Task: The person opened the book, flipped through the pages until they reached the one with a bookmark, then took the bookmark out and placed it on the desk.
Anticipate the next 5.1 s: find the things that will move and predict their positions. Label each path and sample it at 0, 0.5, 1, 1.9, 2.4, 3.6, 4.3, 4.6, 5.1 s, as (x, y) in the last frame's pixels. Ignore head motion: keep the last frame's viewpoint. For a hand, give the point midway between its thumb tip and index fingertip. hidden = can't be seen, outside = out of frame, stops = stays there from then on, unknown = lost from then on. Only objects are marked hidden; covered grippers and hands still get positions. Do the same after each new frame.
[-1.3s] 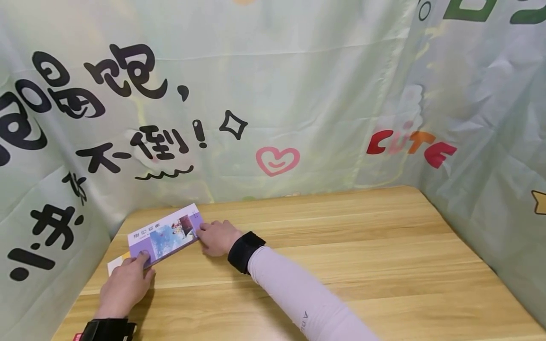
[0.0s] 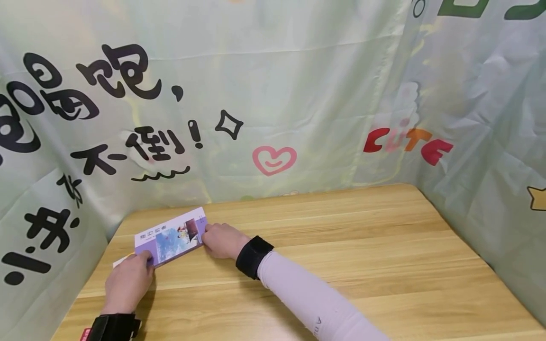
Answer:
purple and white paperback book: (171, 239) (181, 240) (200, 240) (238, 239) (255, 241) (260, 242) (266, 246) (271, 249) (283, 247)
left hand: (153, 267) (161, 265) (180, 261) (216, 253) (232, 247) (231, 254) (241, 244) (251, 238) (266, 237)
right hand: (212, 246) (220, 246) (239, 247) (271, 259) (284, 268) (298, 239) (305, 253) (310, 263) (317, 273)

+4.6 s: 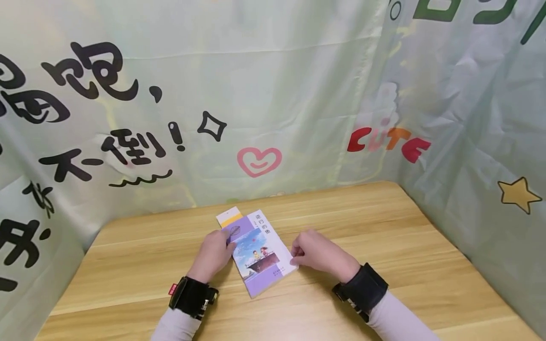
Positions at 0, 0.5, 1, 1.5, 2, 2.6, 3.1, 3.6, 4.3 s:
purple and white paperback book: (258, 252) (270, 249) stops
left hand: (238, 241) (253, 239) (258, 259) (261, 267) (263, 267) (264, 266) (266, 266) (273, 261) (285, 266)
right hand: (298, 264) (305, 274) (301, 265) (300, 261) (300, 260) (300, 259) (300, 257) (300, 247) (294, 245)

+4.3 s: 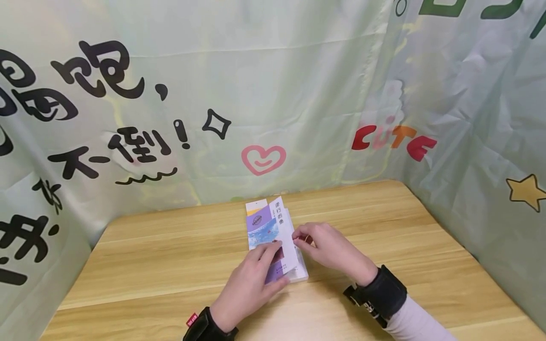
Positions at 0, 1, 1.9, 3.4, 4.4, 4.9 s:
purple and white paperback book: (275, 243) (275, 245) (276, 245) (262, 247) (259, 249) (258, 250)
left hand: (289, 263) (288, 257) (274, 251) (235, 263) (235, 273) (237, 275)
right hand: (298, 243) (289, 245) (303, 252) stops

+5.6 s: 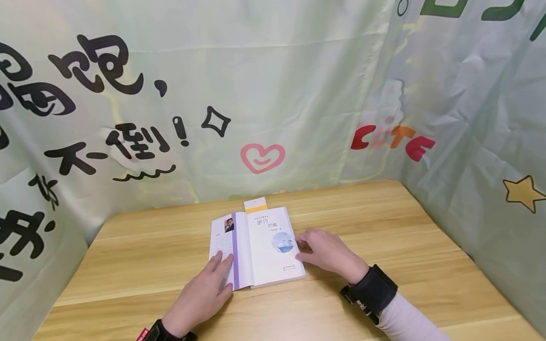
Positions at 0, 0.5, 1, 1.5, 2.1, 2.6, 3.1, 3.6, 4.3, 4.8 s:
purple and white paperback book: (257, 248) (257, 247) (256, 247) (256, 247) (256, 248) (257, 247) (256, 246) (257, 246) (261, 245) (270, 245)
right hand: (302, 255) (300, 251) (294, 225) (284, 215) (283, 216) (285, 215) (295, 232) (296, 235) (301, 233) (308, 230)

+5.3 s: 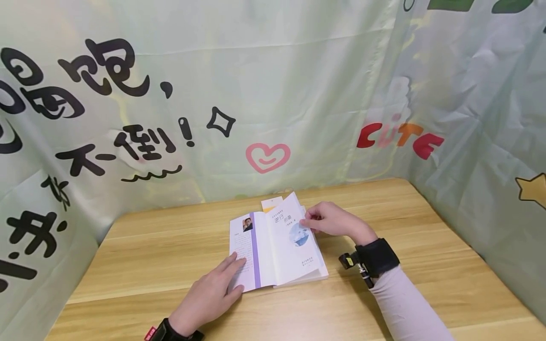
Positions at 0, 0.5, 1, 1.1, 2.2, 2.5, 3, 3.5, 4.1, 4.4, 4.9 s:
left hand: (248, 275) (248, 276) (248, 275) (248, 275) (246, 277) (245, 276) (245, 276) (243, 275) (236, 271) (232, 264) (225, 255)
right hand: (310, 228) (305, 221) (300, 226) (300, 226) (286, 240) (283, 243) (278, 245) (276, 248) (272, 252) (271, 255) (271, 257)

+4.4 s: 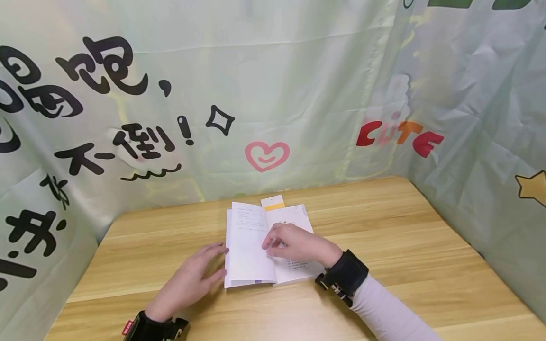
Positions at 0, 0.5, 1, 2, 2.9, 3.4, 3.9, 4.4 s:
left hand: (232, 262) (225, 254) (233, 258) (249, 272) (250, 278) stops
right hand: (271, 254) (270, 255) (270, 256) (266, 262) (272, 253) (292, 234) (305, 227) (315, 231)

